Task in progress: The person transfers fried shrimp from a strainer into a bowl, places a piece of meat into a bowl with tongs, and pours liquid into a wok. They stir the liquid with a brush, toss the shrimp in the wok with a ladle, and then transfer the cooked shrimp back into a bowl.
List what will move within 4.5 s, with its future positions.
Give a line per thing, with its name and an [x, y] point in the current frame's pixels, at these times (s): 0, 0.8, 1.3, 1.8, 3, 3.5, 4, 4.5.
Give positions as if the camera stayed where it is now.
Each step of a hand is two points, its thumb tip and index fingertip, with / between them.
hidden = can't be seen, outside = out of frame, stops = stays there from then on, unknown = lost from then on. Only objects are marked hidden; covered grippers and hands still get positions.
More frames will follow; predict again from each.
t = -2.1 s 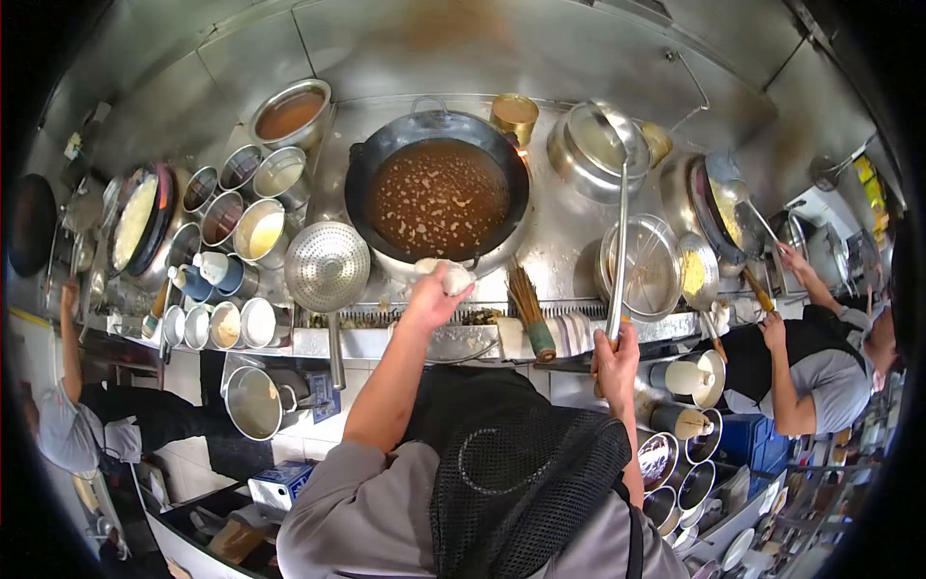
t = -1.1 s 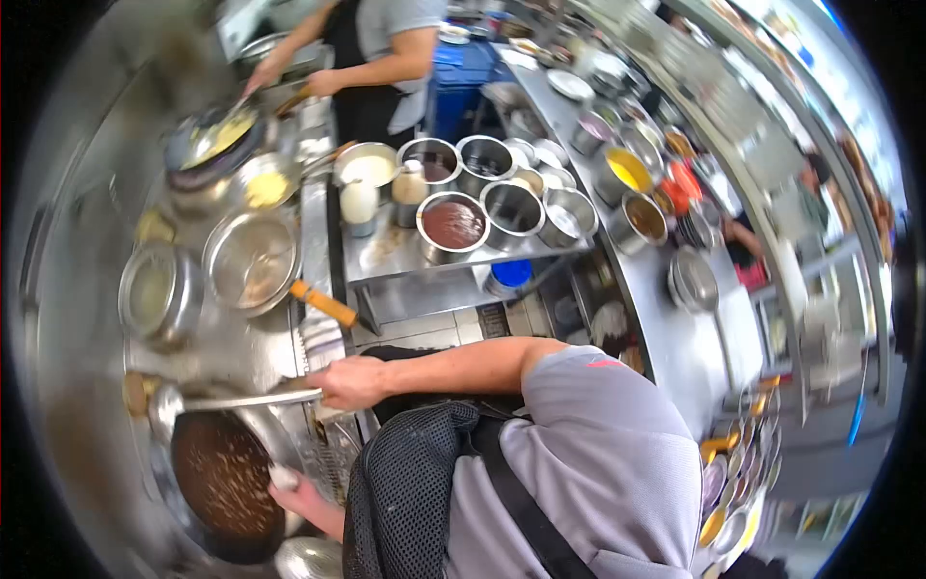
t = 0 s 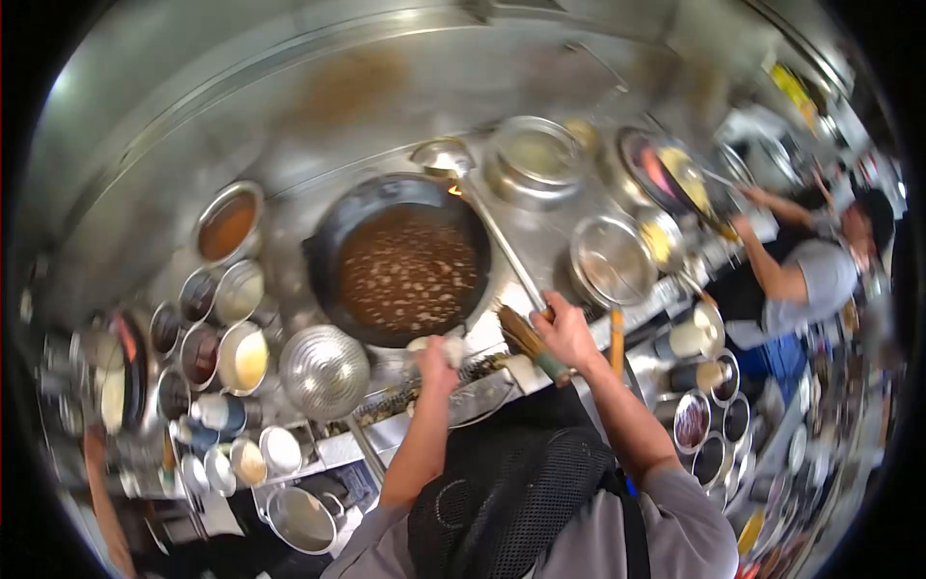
black wok: [399, 261] [402, 262] [439, 263] [497, 253] [559, 239] [559, 245] stops
long steel ladle: [485, 220] [415, 185] [473, 181] [562, 174] [633, 180] [628, 183] [629, 191] [633, 190]
white folded cloth: [446, 349] [444, 350] [473, 354] [513, 344] [564, 327] stops
left hand: [440, 332]/[438, 330] [437, 332]/[435, 328] [466, 335]/[464, 332] [510, 325]/[510, 323] [563, 309]/[561, 309] stops
right hand: [538, 309]/[544, 293] [465, 210]/[475, 220] [516, 199]/[520, 199] [595, 202]/[603, 210] [655, 213]/[657, 224] [651, 214]/[651, 225] [654, 222]/[652, 233] [658, 225]/[657, 235]

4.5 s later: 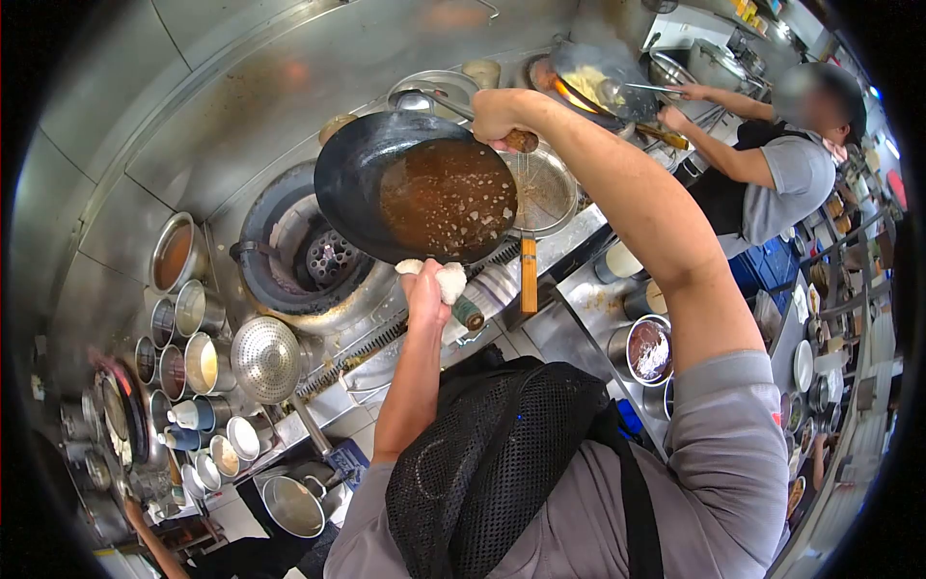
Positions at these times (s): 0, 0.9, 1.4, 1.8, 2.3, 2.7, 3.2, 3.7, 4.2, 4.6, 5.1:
black wok: [415, 190] [418, 176] [423, 165] [441, 140] [474, 122] [372, 160] [278, 283] [304, 236] [304, 243] stops
long steel ladle: [451, 106] [458, 97] [470, 94] [508, 87] [556, 85] [449, 85] [445, 145] [444, 120] [398, 153] [339, 235] [397, 253]
white folded cloth: [443, 278] [448, 267] [455, 254] [460, 239] [460, 224] [394, 274] [328, 365] [336, 324] [328, 389] [325, 401] [325, 401]
left hand: [437, 258]/[434, 256] [440, 246]/[434, 240] [448, 233]/[430, 226] [459, 224]/[429, 219] [475, 231]/[445, 214] [383, 257]/[363, 248] [317, 350]/[313, 347] [309, 306]/[319, 310] [334, 388]/[313, 387] [311, 423]/[316, 425] [332, 462]/[329, 456]
right hand: [498, 133]/[500, 145] [507, 129]/[509, 139] [507, 126]/[515, 136] [538, 123]/[543, 133] [583, 146]/[591, 150] [498, 149]/[502, 148] [459, 202]/[465, 205] [445, 145]/[447, 153] [447, 144]/[429, 159] [395, 237]/[391, 251] [416, 283]/[420, 269]

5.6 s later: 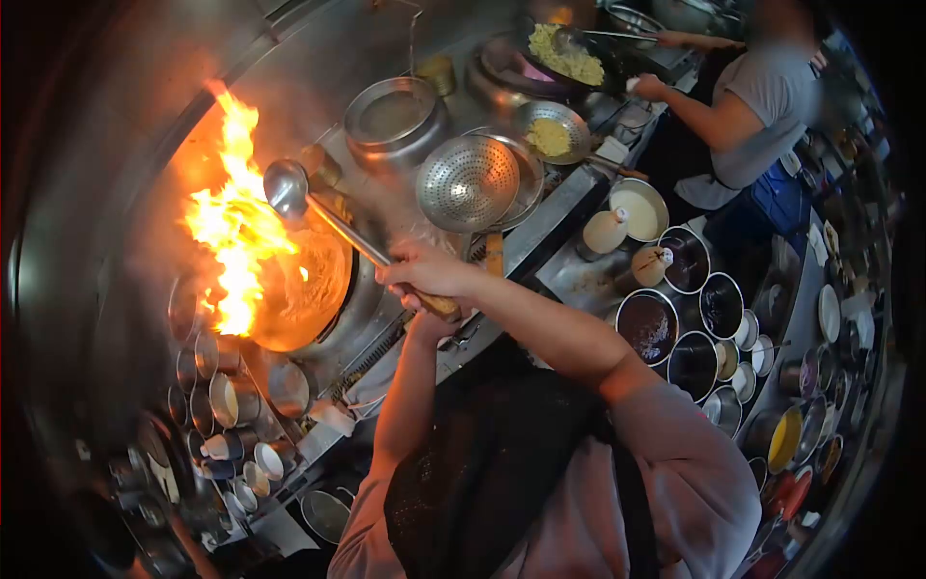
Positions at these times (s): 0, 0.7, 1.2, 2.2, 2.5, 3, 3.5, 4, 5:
long steel ladle: [344, 232] [326, 225] [369, 141] [270, 262] [341, 169] [380, 131] [302, 213] [373, 257] [345, 286]
white folded cloth: [333, 417] [333, 417] [333, 417] [333, 417] [333, 417] [333, 417] [333, 417] [324, 413] [304, 404]
bamboo wok brush: [422, 302] [422, 302] [422, 302] [422, 302] [422, 302] [422, 302] [422, 302] [422, 302] [392, 253]
left hand: [438, 281]/[445, 283] [379, 362]/[371, 360] [315, 421]/[306, 427] [306, 255]/[296, 255] [289, 280]/[276, 268] [250, 333]/[238, 325] [305, 243]/[304, 242] [284, 406]/[272, 400] [295, 393]/[298, 385]
right hand: [380, 272]/[388, 277] [373, 267]/[380, 270] [400, 168]/[411, 169] [356, 250]/[360, 258] [405, 194]/[417, 190] [395, 127]/[398, 132] [378, 186]/[378, 205] [428, 273]/[426, 250] [395, 298]/[420, 258]

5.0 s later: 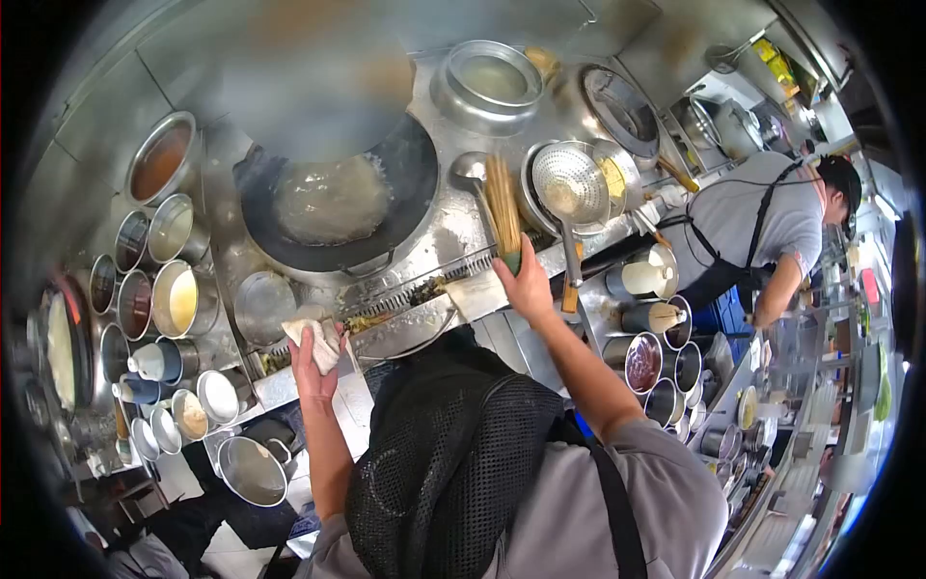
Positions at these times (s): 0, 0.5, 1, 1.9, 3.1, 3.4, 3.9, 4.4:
white folded cloth: [317, 342] [342, 317] [368, 271] [344, 276] [347, 277] [344, 278] [348, 274] [348, 272]
bamboo wok brush: [502, 214] [492, 259] [367, 176] [346, 235] [364, 229] [340, 138] [383, 199] [385, 153]
left hand: [308, 325]/[308, 314] [311, 308]/[337, 293] [365, 258]/[355, 254] [339, 266]/[335, 264] [339, 270]/[334, 268] [335, 268]/[331, 266] [344, 265]/[337, 262] [348, 266]/[337, 264]
right hand: [494, 261]/[527, 233] [501, 285]/[517, 263] [383, 177]/[383, 159] [380, 234]/[365, 213] [399, 232]/[390, 212] [359, 158]/[365, 133] [405, 192]/[398, 176] [408, 166]/[398, 137]

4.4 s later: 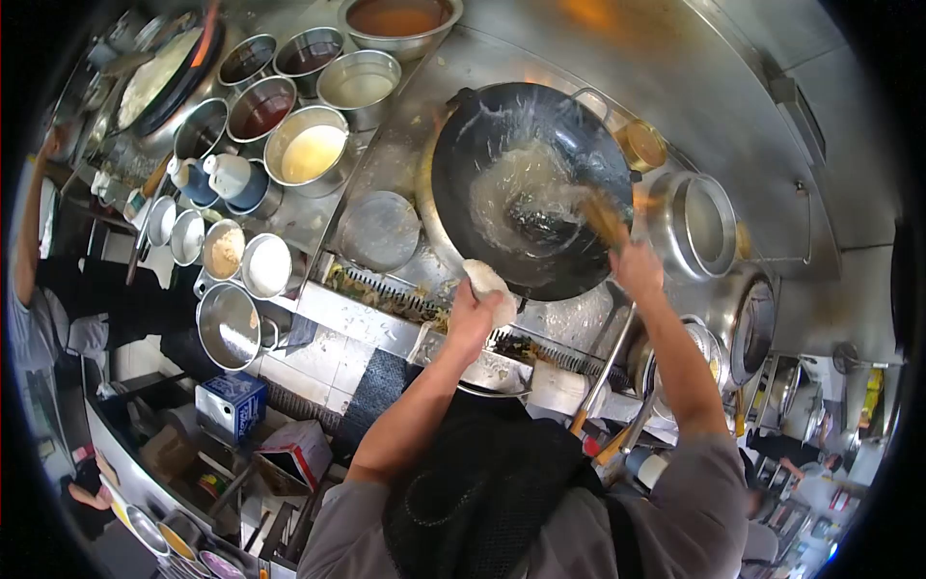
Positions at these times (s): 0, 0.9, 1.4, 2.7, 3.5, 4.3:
black wok: [531, 193] [538, 194] [535, 193] [548, 199] [540, 192] [629, 244]
white folded cloth: [492, 291] [489, 294] [487, 292] [478, 293] [473, 291] [520, 326]
bamboo wok brush: [603, 223] [560, 148] [591, 242] [639, 332] [630, 288] [655, 329]
left hand: [497, 287]/[485, 271] [495, 288]/[490, 276] [492, 288]/[475, 274] [492, 300]/[496, 283] [500, 291]/[493, 290] [521, 340]/[519, 311]
right hand: [610, 253]/[624, 221] [555, 187]/[578, 174] [599, 264]/[606, 244] [609, 371]/[638, 355] [601, 331]/[612, 303] [672, 350]/[656, 334]

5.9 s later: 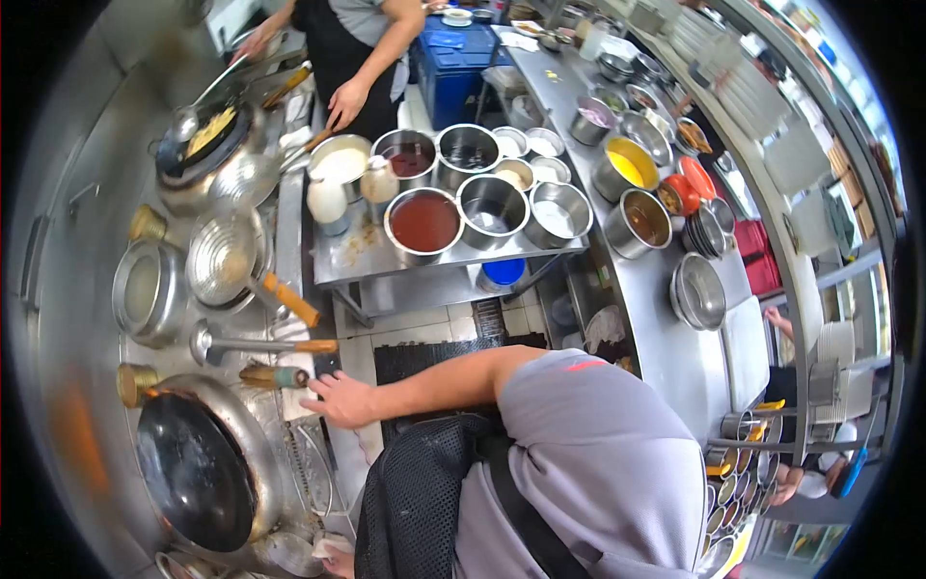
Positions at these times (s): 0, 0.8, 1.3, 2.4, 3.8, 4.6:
left hand: [318, 545]/[322, 540] [452, 429]/[449, 432] [430, 354]/[428, 358] [353, 362]/[333, 371] [503, 302]/[505, 310] [640, 183]/[650, 208]
right hand: [334, 416]/[305, 400] [676, 231]/[679, 211] [709, 176]/[713, 175] [581, 336]/[589, 338] [705, 153]/[706, 149] [702, 151]/[695, 145]

